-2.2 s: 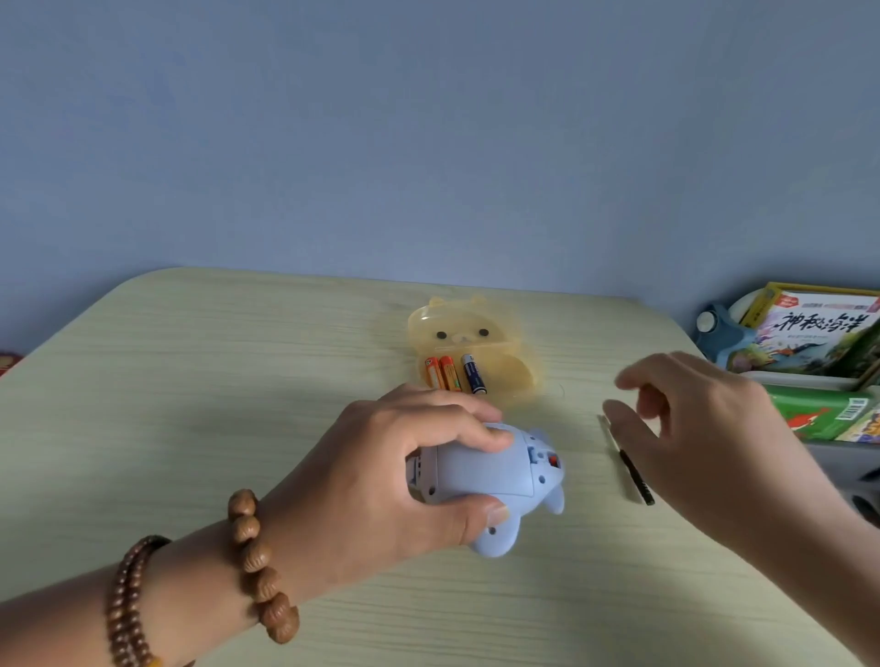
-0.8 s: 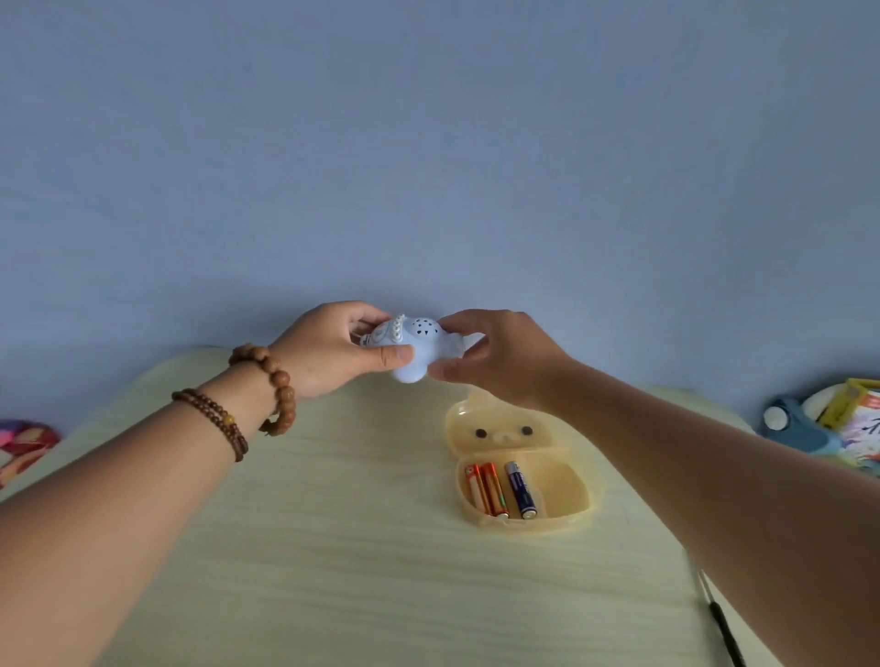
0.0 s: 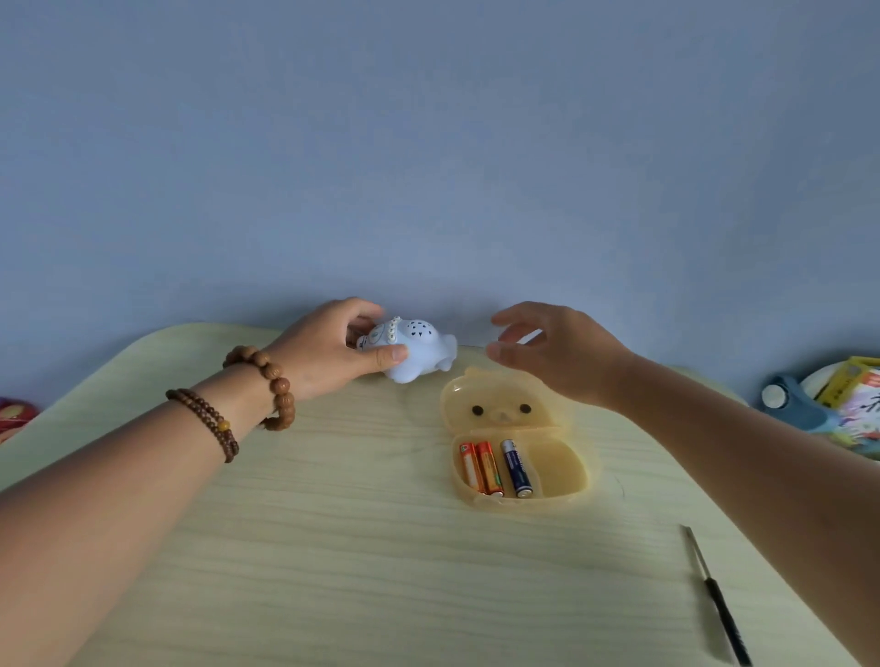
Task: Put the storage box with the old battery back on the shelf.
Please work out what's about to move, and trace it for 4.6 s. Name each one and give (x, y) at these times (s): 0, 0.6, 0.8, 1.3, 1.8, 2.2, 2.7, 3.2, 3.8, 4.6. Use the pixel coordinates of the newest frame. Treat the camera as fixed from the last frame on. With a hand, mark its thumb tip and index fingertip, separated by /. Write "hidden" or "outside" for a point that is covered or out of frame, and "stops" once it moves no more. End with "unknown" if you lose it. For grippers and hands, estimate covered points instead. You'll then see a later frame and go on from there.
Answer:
yellow bear-face battery storage box: (516, 451) (541, 515) (557, 623) outside outside outside outside outside (558, 439) hidden
left hand: (406, 359)/(383, 320) (464, 564)/(458, 549) (454, 655)/(444, 637) outside outside/(508, 616) outside outside/(542, 628) outside/(526, 645) (502, 554)/(508, 425) unknown
right hand: (487, 342)/(490, 318) (541, 398)/(523, 392) (555, 443)/(536, 433) (600, 561)/(580, 516) outside outside/(596, 657) outside/(585, 612) outside/(569, 645) (697, 601)/(725, 624) unknown

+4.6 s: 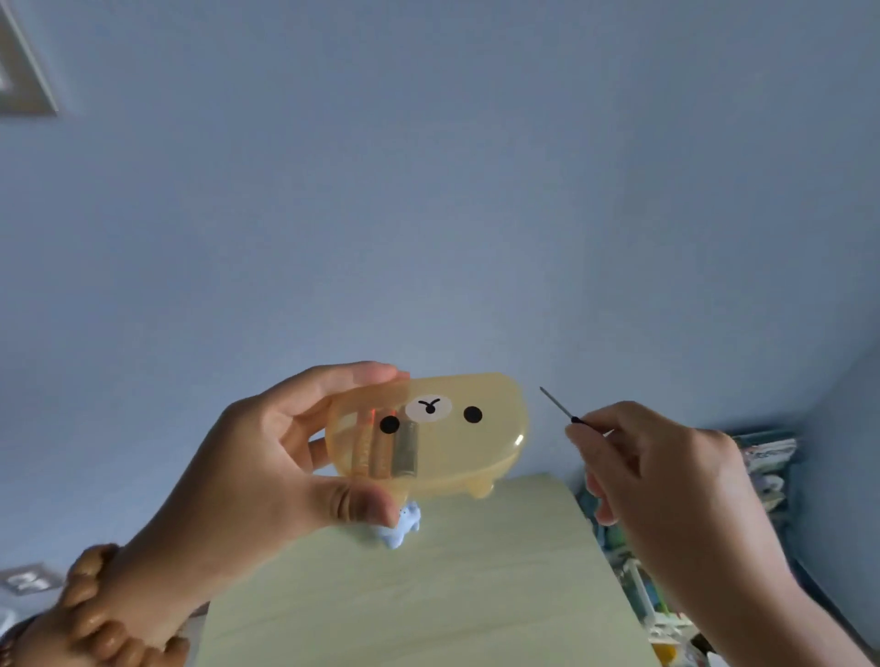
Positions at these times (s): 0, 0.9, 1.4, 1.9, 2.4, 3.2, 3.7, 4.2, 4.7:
small black screwdriver: (572, 417) hidden hidden hidden hidden hidden hidden hidden outside

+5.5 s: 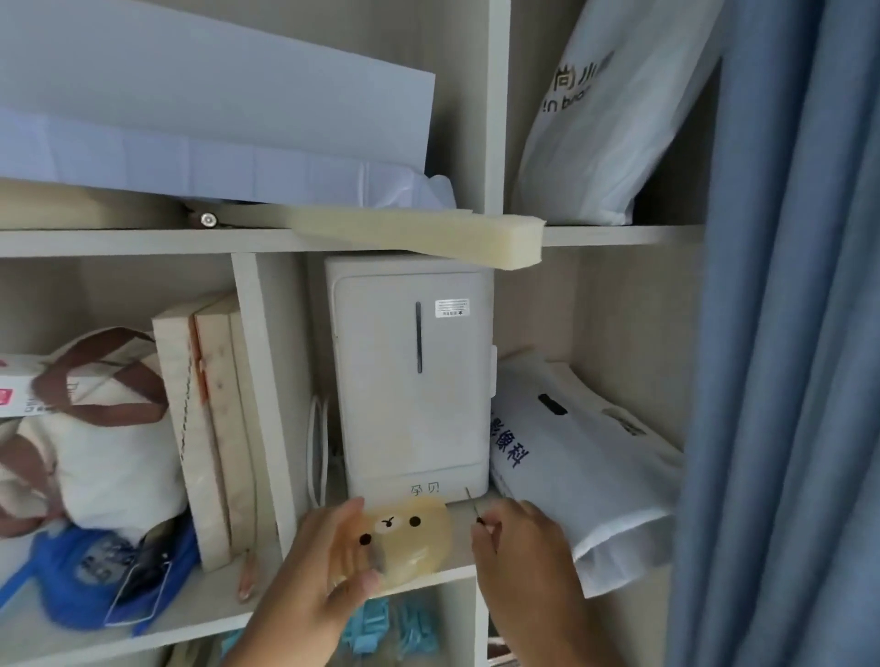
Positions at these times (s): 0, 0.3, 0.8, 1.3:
small black screwdriver: (478, 516) (462, 509) (457, 523) (464, 527)
left hand: (394, 575)/(375, 495) (379, 555)/(367, 490) (376, 552)/(367, 501) (386, 537)/(370, 468)
right hand: (479, 510)/(476, 518) (465, 500)/(464, 505) (454, 527)/(460, 541) (457, 523)/(468, 526)

